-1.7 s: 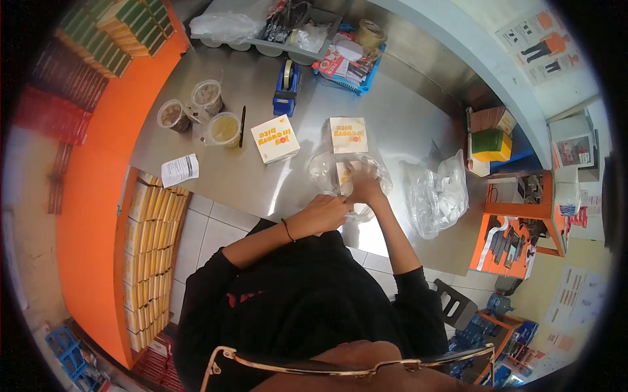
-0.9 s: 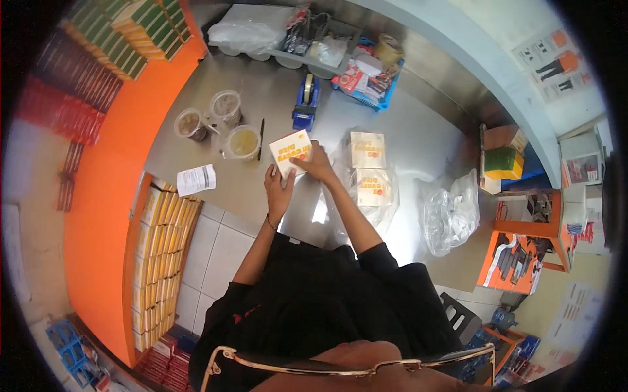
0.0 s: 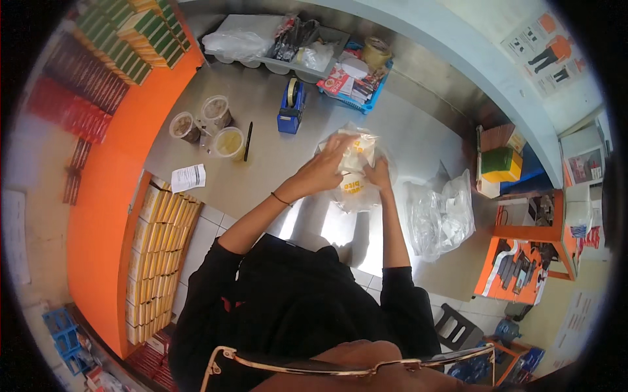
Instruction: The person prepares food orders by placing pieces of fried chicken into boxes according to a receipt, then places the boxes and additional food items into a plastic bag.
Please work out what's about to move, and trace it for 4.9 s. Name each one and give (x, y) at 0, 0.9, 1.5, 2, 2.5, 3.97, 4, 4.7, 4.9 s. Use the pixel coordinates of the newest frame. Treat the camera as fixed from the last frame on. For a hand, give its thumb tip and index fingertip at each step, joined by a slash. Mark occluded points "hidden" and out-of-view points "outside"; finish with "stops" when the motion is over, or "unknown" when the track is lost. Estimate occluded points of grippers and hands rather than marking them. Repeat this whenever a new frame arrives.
white food box with orange lettering: (353, 180) (324, 186) (310, 182) (308, 187) stops
white food box with orange lettering: (361, 150) (351, 201) (352, 188) hidden hidden hidden hidden hidden hidden
white food box with orange lettering: (357, 195) (298, 183) (282, 184) (286, 189) stops
large clear plastic carrier bag: (355, 171) (345, 177) (318, 182) (304, 180) stops
small clear plastic bag: hidden hidden hidden (334, 62) (357, 62) (335, 67) (334, 67) (322, 74) (342, 69)
small white sauce cup: hidden hidden hidden hidden hidden (322, 59) (322, 60) (305, 68) (312, 64)
left hand: (334, 166)/(351, 131) (297, 131)/(304, 115) (270, 223)/(281, 206) (216, 124)/(227, 118) (308, 54)/(308, 51) (319, 61)/(319, 52) (316, 60)/(314, 53) (307, 53)/(308, 55) (308, 51)/(308, 55)
right hand: (356, 155)/(365, 144) (416, 162)/(420, 154) (355, 91)/(353, 86) (327, 56)/(330, 56) (372, 49)/(372, 45) (337, 47)/(334, 45) (333, 44)/(328, 43) (330, 55)/(330, 53) (360, 52)/(360, 50)

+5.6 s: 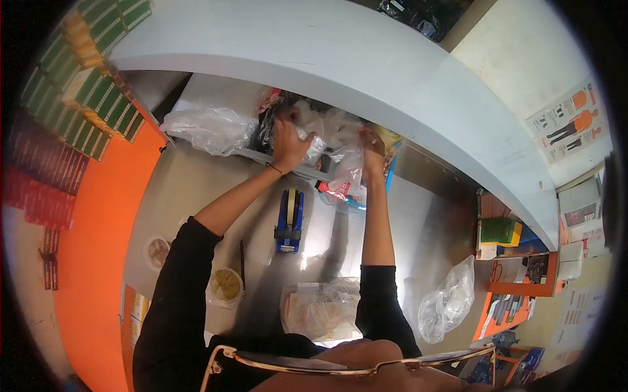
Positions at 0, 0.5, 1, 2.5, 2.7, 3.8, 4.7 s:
large clear plastic carrier bag: (320, 310) (320, 310) (320, 310) (312, 318) (324, 312) (304, 309) (324, 302)
small clear plastic bag: (346, 157) (396, 214) (435, 322) hidden hidden hidden hidden
small white sauce cup: (313, 147) (380, 224) (446, 334) hidden hidden hidden hidden
left hand: (315, 131)/(302, 117) (377, 230)/(402, 200) (330, 314)/(322, 282) (280, 379)/(272, 365) (297, 388)/(295, 377) (289, 324)/(295, 312) (347, 301)/(343, 284)
right hand: (359, 129)/(358, 124) (414, 190)/(400, 184) (419, 323)/(435, 321) (316, 334)/(299, 314) (289, 323)/(285, 314) (303, 333)/(325, 295) (289, 342)/(293, 331)

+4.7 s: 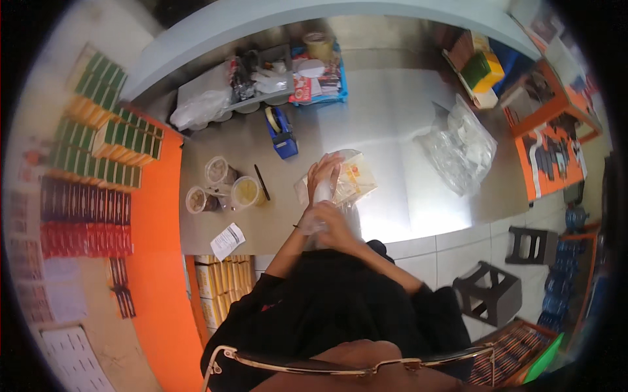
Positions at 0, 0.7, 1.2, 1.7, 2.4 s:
white food box with orange lettering: (345, 178) (374, 152) (305, 171) (369, 173) (327, 221)
white food box with orange lettering: (361, 178) (418, 147) hidden hidden hidden
large clear plastic carrier bag: (337, 184) (378, 156) (306, 164) (393, 171) (332, 218)
left hand: (345, 165)/(340, 157) (365, 139)/(361, 129) (322, 154)/(318, 143) (384, 124)/(380, 110) (333, 205)/(331, 198)
right hand: (313, 226)/(310, 210) (353, 189)/(342, 196) (339, 185)/(332, 171) (365, 173)/(344, 168) (328, 194)/(315, 196)

